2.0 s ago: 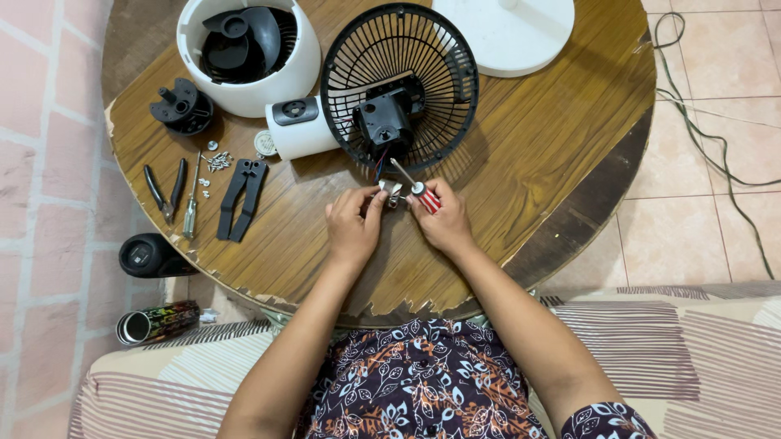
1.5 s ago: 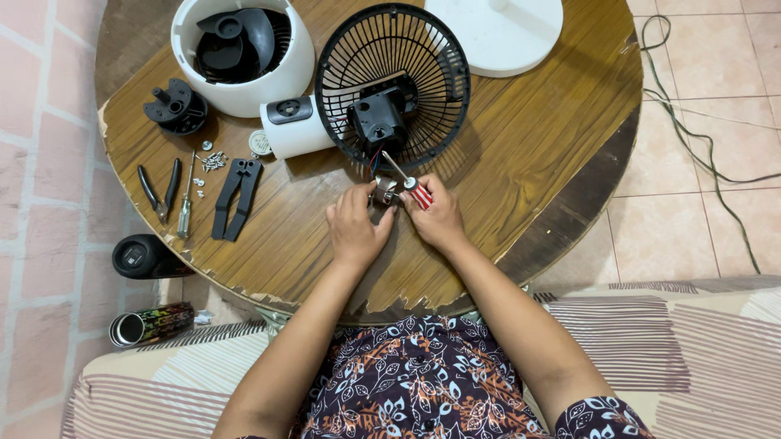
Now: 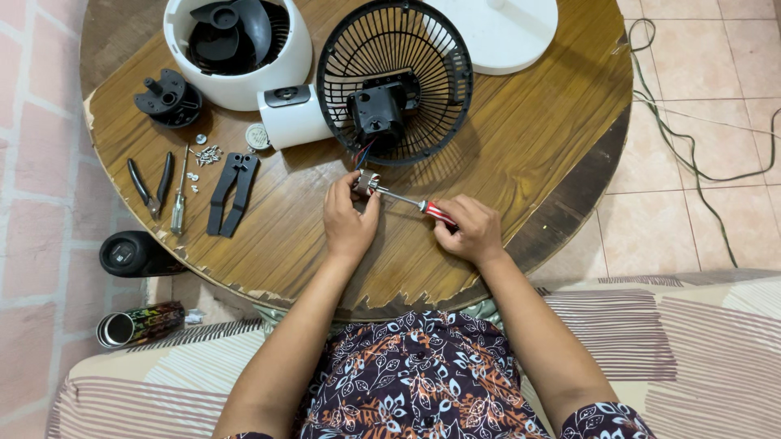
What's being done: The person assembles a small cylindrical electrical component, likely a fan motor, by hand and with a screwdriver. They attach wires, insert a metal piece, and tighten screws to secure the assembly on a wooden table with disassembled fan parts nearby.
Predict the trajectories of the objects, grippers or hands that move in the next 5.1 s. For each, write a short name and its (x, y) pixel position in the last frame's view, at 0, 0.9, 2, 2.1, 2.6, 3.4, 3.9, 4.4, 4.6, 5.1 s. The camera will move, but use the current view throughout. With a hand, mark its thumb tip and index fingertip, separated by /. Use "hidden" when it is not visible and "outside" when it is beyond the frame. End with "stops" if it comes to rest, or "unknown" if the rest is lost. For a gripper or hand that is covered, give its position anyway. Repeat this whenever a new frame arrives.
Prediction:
right hand: (441, 219)/(440, 205) (439, 217)/(438, 202) (435, 220)/(441, 208) (430, 223)/(441, 209) (429, 213)/(414, 210) (421, 219)/(426, 224) (415, 229)/(428, 205) (426, 224)/(432, 206) (425, 220)/(433, 209) (415, 223)/(420, 220)

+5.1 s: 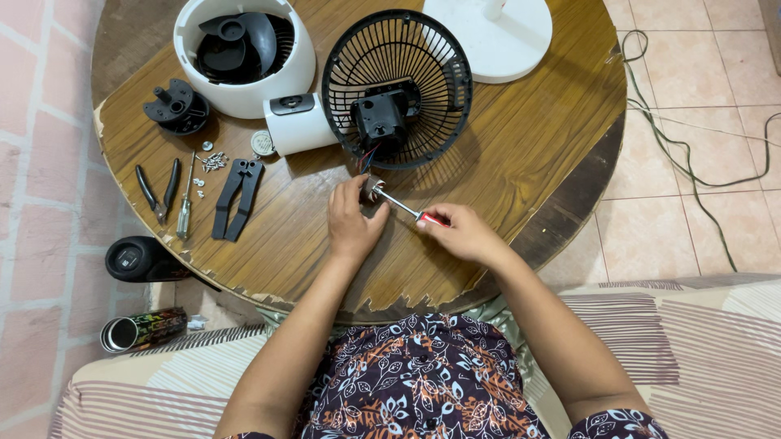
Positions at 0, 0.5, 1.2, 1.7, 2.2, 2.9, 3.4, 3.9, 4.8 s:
right hand: (419, 226)/(423, 222) (431, 234)/(431, 210) (426, 223)/(415, 225) (426, 235)/(431, 216) (425, 225)/(418, 233) (426, 234)/(430, 218) (415, 228)/(412, 237) (416, 240)/(427, 215) (428, 223)/(418, 232)

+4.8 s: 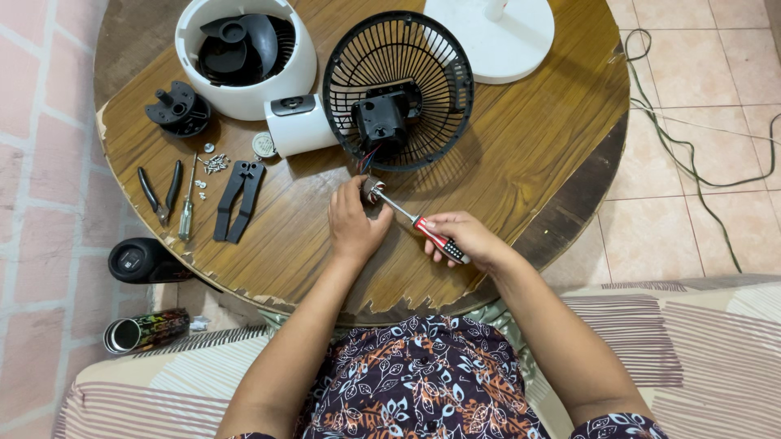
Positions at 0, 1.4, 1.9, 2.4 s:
right hand: (429, 223)/(420, 232) (418, 233)/(424, 211) (420, 234)/(428, 220) (424, 225)/(418, 235)

